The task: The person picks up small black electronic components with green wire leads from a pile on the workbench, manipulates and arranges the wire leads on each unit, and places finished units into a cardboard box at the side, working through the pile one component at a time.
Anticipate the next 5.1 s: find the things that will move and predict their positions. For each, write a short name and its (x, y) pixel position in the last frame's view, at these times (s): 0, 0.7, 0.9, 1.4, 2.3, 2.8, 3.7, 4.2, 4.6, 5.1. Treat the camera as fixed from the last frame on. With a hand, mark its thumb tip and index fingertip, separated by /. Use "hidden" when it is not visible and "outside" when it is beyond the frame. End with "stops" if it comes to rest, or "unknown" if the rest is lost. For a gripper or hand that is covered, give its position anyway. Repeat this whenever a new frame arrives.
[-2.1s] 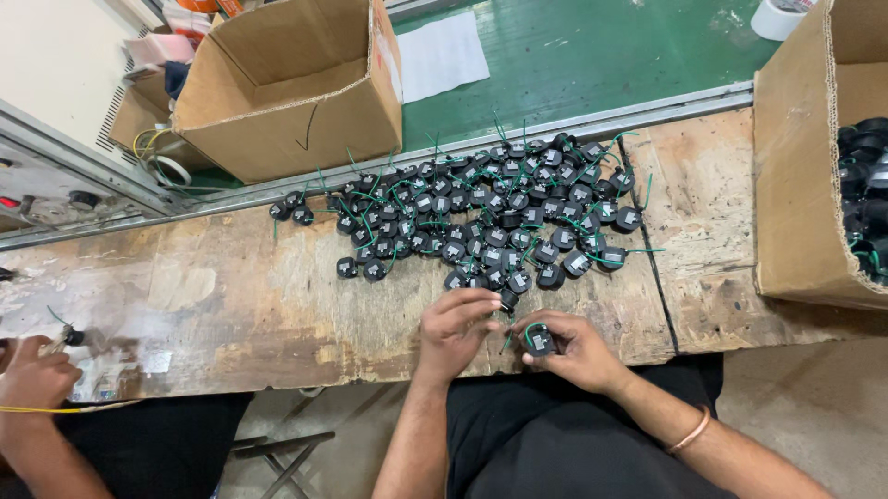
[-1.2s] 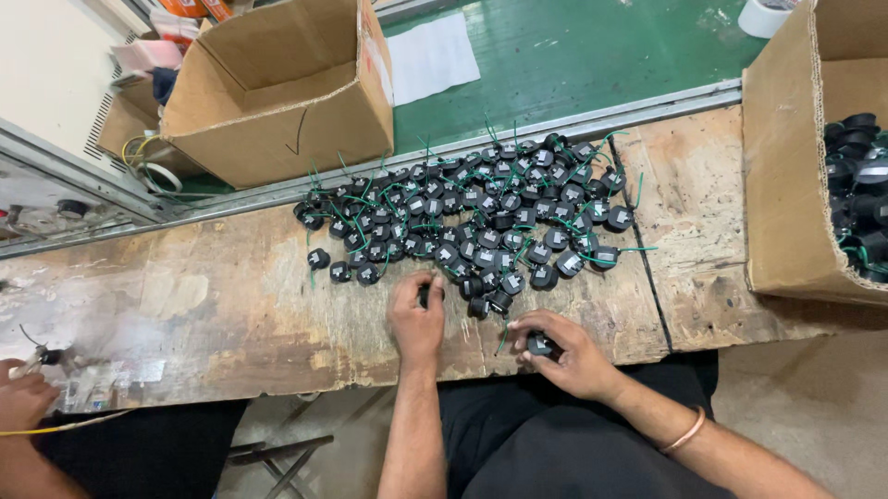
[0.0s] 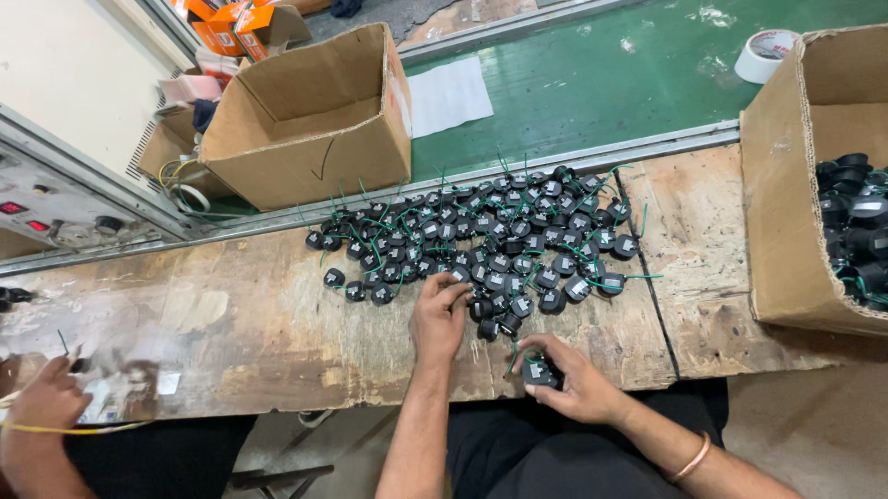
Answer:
bunch of black components with green leads: (540, 371) (544, 363) (540, 374) (571, 357) (566, 375) (567, 341) (557, 336) (567, 340) stops
black round component with green lead: hidden hidden hidden hidden hidden hidden (482, 304) (482, 304) (462, 313) (439, 323)
left hand: (461, 295)/(458, 282) (527, 353)/(525, 345) (532, 364)/(517, 362) (434, 280)/(432, 269) (554, 362)/(530, 350) (496, 304)/(484, 290) (530, 329)/(528, 317) (541, 338)/(528, 332) (475, 313)/(487, 292) (454, 324)/(437, 310)
right hand: (533, 384)/(523, 353) (533, 389)/(529, 351) (528, 402)/(527, 359) (547, 375)/(555, 358) (543, 385)/(545, 354) (556, 361)/(553, 329) (548, 351)/(542, 316) (555, 359)/(550, 325) (563, 354)/(557, 322) (571, 346)/(562, 314)

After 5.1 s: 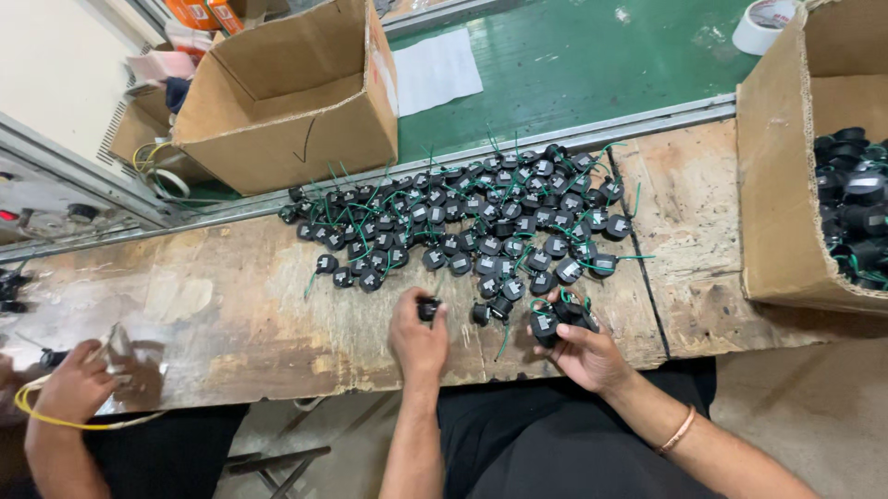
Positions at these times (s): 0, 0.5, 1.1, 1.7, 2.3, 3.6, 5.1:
bunch of black components with green leads: (562, 319) (565, 316) (559, 336) (549, 323) (561, 321) outside hidden
bunch of black components with green leads: hidden hidden hidden hidden hidden (453, 308) (544, 335)
black round component with green lead: (429, 309) (540, 319) hidden hidden hidden hidden hidden
left hand: (444, 310)/(427, 296) (544, 319)/(535, 308) (501, 325)/(491, 321) (439, 322)/(432, 309) (544, 332)/(547, 321) (455, 299)/(440, 283) (478, 315)/(493, 297)
right hand: (562, 330)/(553, 297) (556, 336)/(554, 299) (554, 355)/(548, 309) (547, 335)/(535, 294) (549, 341)/(534, 295) (850, 205)/outside (532, 349)/(524, 304)

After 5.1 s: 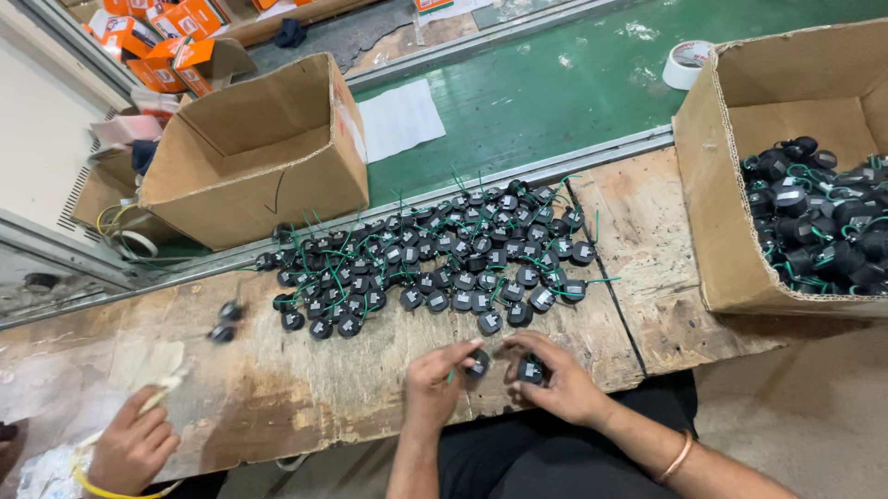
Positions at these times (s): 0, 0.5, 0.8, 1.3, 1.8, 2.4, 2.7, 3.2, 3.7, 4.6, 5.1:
bunch of black components with green leads: (531, 370) (534, 374) (537, 383) (540, 369) (534, 379) (529, 380) (523, 391) (549, 389) (546, 370) (542, 368) (542, 351)
black round component with green lead: (488, 323) (488, 323) (488, 323) (467, 341) hidden hidden hidden hidden hidden hidden hidden
black round component with green lead: (411, 298) (411, 298) (411, 298) (411, 298) (411, 298) (411, 298) (411, 298) (418, 300) (445, 358) hidden hidden
black round component with green lead: (437, 301) (437, 301) (437, 301) (437, 301) (437, 301) (437, 301) (437, 301) (437, 301) (437, 301) (437, 301) (443, 343)
left hand: (465, 356)/(478, 337) (517, 380)/(507, 368) (504, 357)/(490, 354) (474, 348)/(464, 334) (518, 366)/(522, 362) (508, 363)/(513, 360) (520, 385)/(497, 375) (438, 310)/(411, 293) (463, 358)/(446, 336) (454, 340)/(452, 333) (462, 348)/(441, 355)
right hand: (522, 386)/(509, 341) (520, 395)/(514, 368) (520, 399)/(522, 375) (522, 389)/(511, 371) (524, 394)/(513, 367) (520, 405)/(512, 372) (521, 417)/(510, 384) (521, 409)/(541, 387) (522, 392)/(514, 359) (527, 395)/(515, 365) (541, 366)/(524, 337)

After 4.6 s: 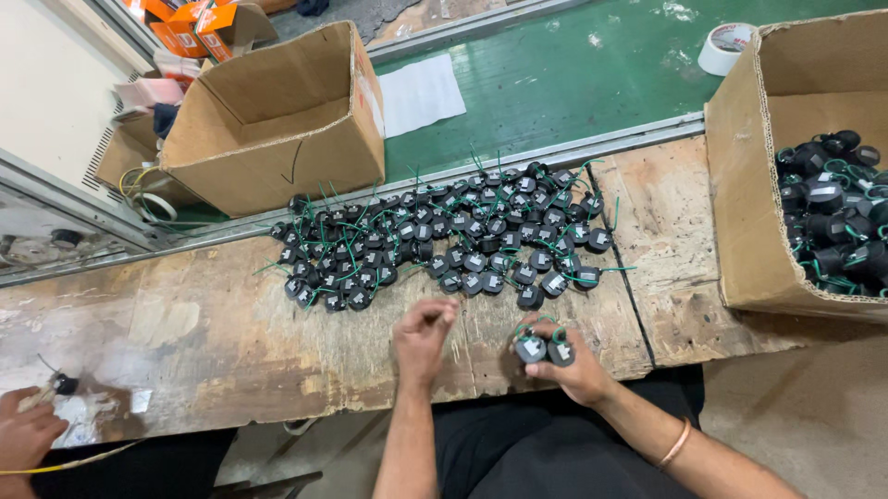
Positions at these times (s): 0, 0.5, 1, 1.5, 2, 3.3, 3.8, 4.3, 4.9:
bunch of black components with green leads: (544, 348) (546, 332) (549, 341) (553, 335) (560, 354) (545, 330) (555, 338) (525, 341) (540, 345)
black round component with green lead: (450, 281) (448, 318) (530, 353) (532, 341) hidden hidden hidden hidden hidden
left hand: (459, 316)/(457, 309) (466, 324)/(445, 329) (524, 342)/(523, 326) (517, 356)/(513, 343) (525, 340)/(515, 337) (516, 351)/(505, 340) (508, 291)/(497, 261) (492, 331)/(486, 321) (537, 347)/(512, 343)
right hand: (527, 373)/(517, 343) (543, 346)/(528, 317) (538, 358)/(533, 320) (542, 358)/(544, 320) (535, 371)/(546, 339) (540, 351)/(542, 318) (555, 352)/(549, 313) (536, 369)/(520, 304) (533, 374)/(521, 316)

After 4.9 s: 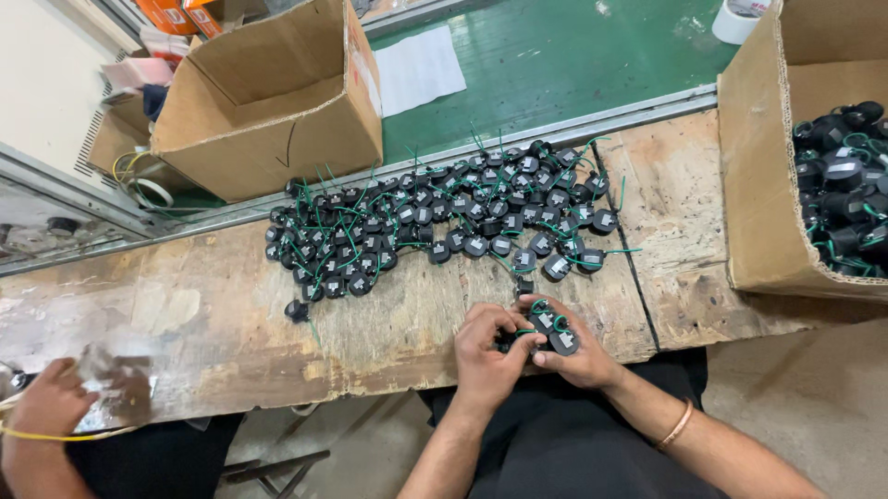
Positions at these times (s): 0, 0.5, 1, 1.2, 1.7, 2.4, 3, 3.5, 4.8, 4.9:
bunch of black components with green leads: (544, 330) (808, 258) hidden hidden hidden hidden hidden hidden hidden hidden
bunch of black components with green leads: hidden (432, 253) (448, 295) (531, 338) (530, 338) (549, 336) (546, 341) (551, 335) (567, 334) (565, 337)
black round component with green lead: (524, 287) (524, 287) (524, 287) (524, 287) (524, 287) (510, 284) (540, 339) hidden hidden hidden
left hand: (541, 333)/(515, 328) (432, 268)/(406, 254) (442, 290)/(414, 267) (520, 324)/(505, 300) (527, 343)/(507, 337) (510, 272)/(493, 265) (531, 343)/(527, 334) (525, 260)/(515, 242) (508, 242)/(509, 226) (495, 226)/(503, 215)
right hand: (537, 359)/(525, 300) (766, 292)/(822, 214) (808, 215)/(866, 164) (584, 351)/(593, 276) (521, 352)/(518, 330) (531, 348)/(527, 315) (530, 362)/(527, 329) (534, 349)/(536, 325) (534, 347)/(554, 334) (529, 353)/(544, 337)

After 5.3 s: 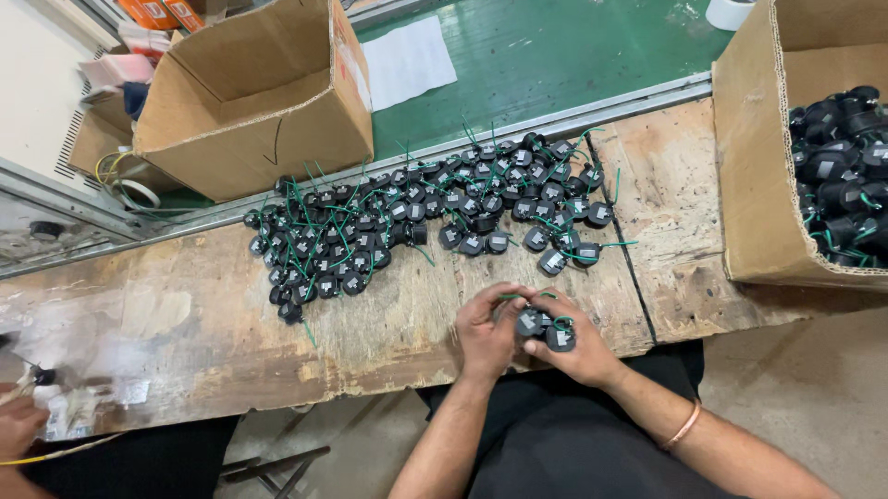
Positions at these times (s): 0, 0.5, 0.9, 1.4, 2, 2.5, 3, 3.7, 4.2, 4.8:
bunch of black components with green leads: (549, 330) (543, 348) (554, 314) (559, 311) (545, 312) (549, 307) (545, 308) (561, 316) (620, 314) (580, 334)
black round component with green lead: (451, 236) (451, 236) (451, 236) (438, 284) (523, 322) hidden hidden hidden hidden hidden
black round component with green lead: hidden hidden hidden (442, 222) (442, 222) (437, 222) (524, 298) hidden hidden hidden
left hand: (522, 298)/(520, 286) (532, 344)/(504, 335) (464, 241)/(438, 220) (439, 284)/(437, 273) (510, 322)/(502, 316) (437, 245)/(425, 229) (509, 298)/(508, 288) (488, 282)/(477, 272) (576, 346)/(569, 324) (552, 339)/(525, 328)
right hand: (526, 348)/(528, 303) (521, 362)/(521, 331) (545, 333)/(530, 308) (557, 318)/(542, 289) (543, 329)/(536, 297) (549, 317)/(535, 291) (542, 325)/(539, 286) (557, 339)/(561, 298) (611, 336)/(624, 291) (568, 358)/(580, 321)

